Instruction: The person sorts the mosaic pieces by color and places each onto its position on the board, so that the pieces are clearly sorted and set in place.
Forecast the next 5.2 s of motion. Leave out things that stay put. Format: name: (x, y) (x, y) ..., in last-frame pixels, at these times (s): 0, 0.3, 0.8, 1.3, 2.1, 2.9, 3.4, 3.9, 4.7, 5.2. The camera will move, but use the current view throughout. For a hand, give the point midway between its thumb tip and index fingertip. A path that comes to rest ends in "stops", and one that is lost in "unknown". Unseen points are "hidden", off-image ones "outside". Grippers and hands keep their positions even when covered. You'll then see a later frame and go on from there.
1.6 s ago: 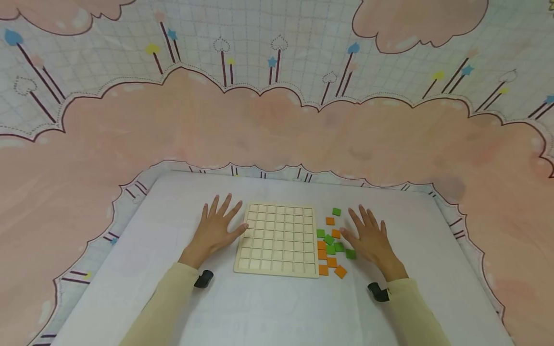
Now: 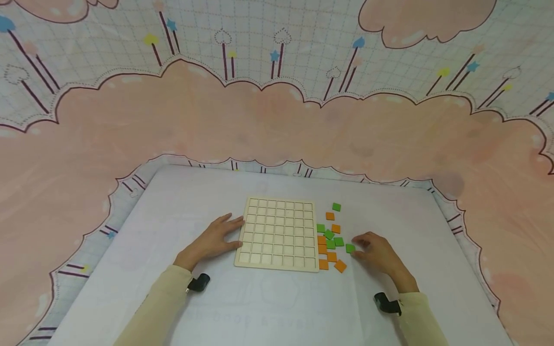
green square mosaic tile: (351, 248) (351, 248) (351, 246) (345, 236) (327, 229) (303, 225) (291, 223) (279, 219) (262, 218) (255, 217)
right hand: (346, 248) (346, 250) (347, 247) (342, 237) (323, 230) (299, 226) (286, 223) (275, 221) (258, 218) (250, 217)

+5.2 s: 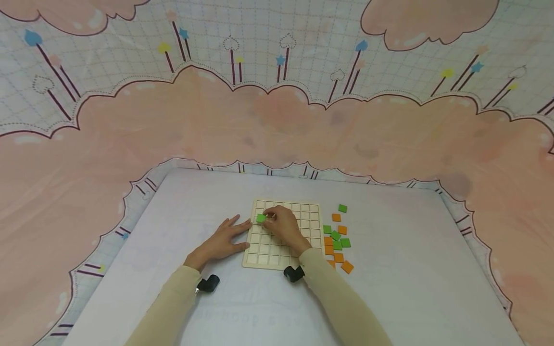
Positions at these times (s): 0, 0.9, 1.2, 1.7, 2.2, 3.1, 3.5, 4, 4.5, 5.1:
right hand: (257, 218) (256, 219) (255, 219) (258, 216) (265, 212) (292, 207) (311, 206) (331, 205) (342, 206) (343, 205)

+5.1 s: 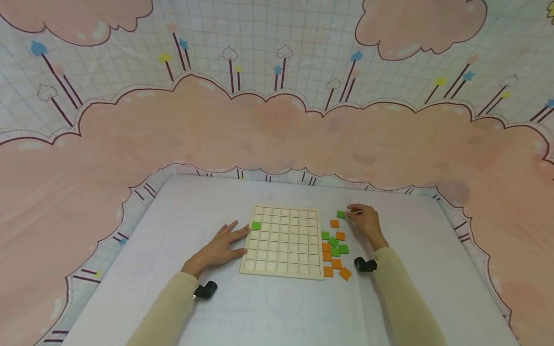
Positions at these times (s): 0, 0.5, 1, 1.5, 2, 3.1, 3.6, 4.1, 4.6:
green square mosaic tile: (341, 214) (341, 214) (341, 214) (340, 214) (340, 212) (315, 211) (302, 214) (288, 216) (278, 219)
right hand: (341, 210) (338, 213) (339, 214) (339, 212) (337, 211) (313, 210) (299, 213) (285, 215) (275, 218)

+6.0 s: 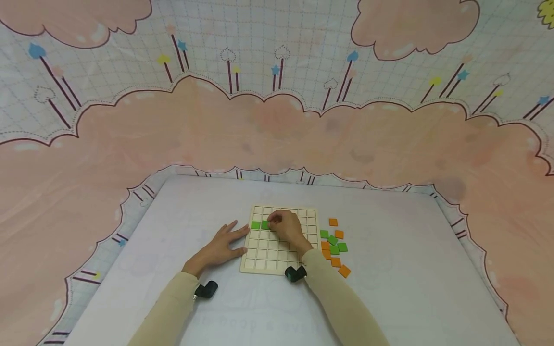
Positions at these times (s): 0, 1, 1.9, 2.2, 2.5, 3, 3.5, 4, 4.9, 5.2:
right hand: (262, 222) (264, 221) (277, 220) (286, 220) (296, 220) (311, 221) (324, 224) (333, 233) (339, 244) (338, 245)

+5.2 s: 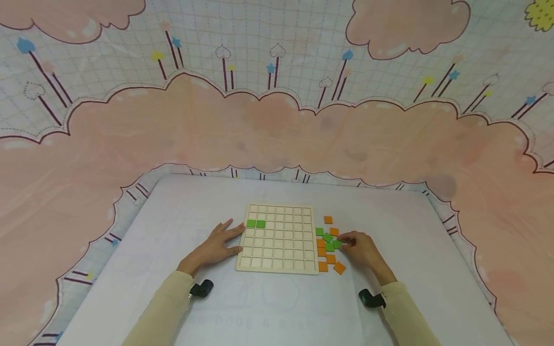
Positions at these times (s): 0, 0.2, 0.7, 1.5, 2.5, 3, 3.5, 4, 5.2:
green square mosaic tile: (338, 244) (338, 244) (338, 242) (327, 233) (302, 227) (289, 226) (280, 224) (273, 224) (270, 224)
right hand: (334, 243) (335, 244) (336, 240) (324, 231) (299, 224) (286, 222) (277, 221) (270, 220) (267, 223)

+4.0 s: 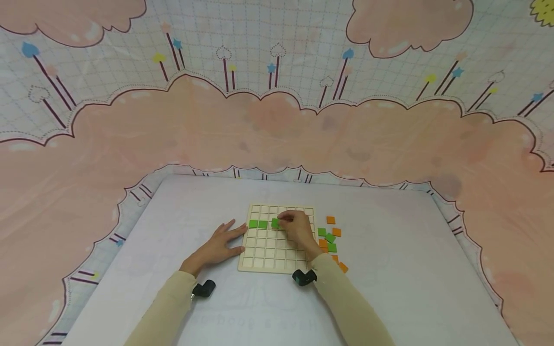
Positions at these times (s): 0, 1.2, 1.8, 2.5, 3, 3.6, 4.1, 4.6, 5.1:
right hand: (272, 220) (269, 223) (270, 221) (276, 218) (288, 219) (305, 223) (319, 229) (327, 236) (328, 244)

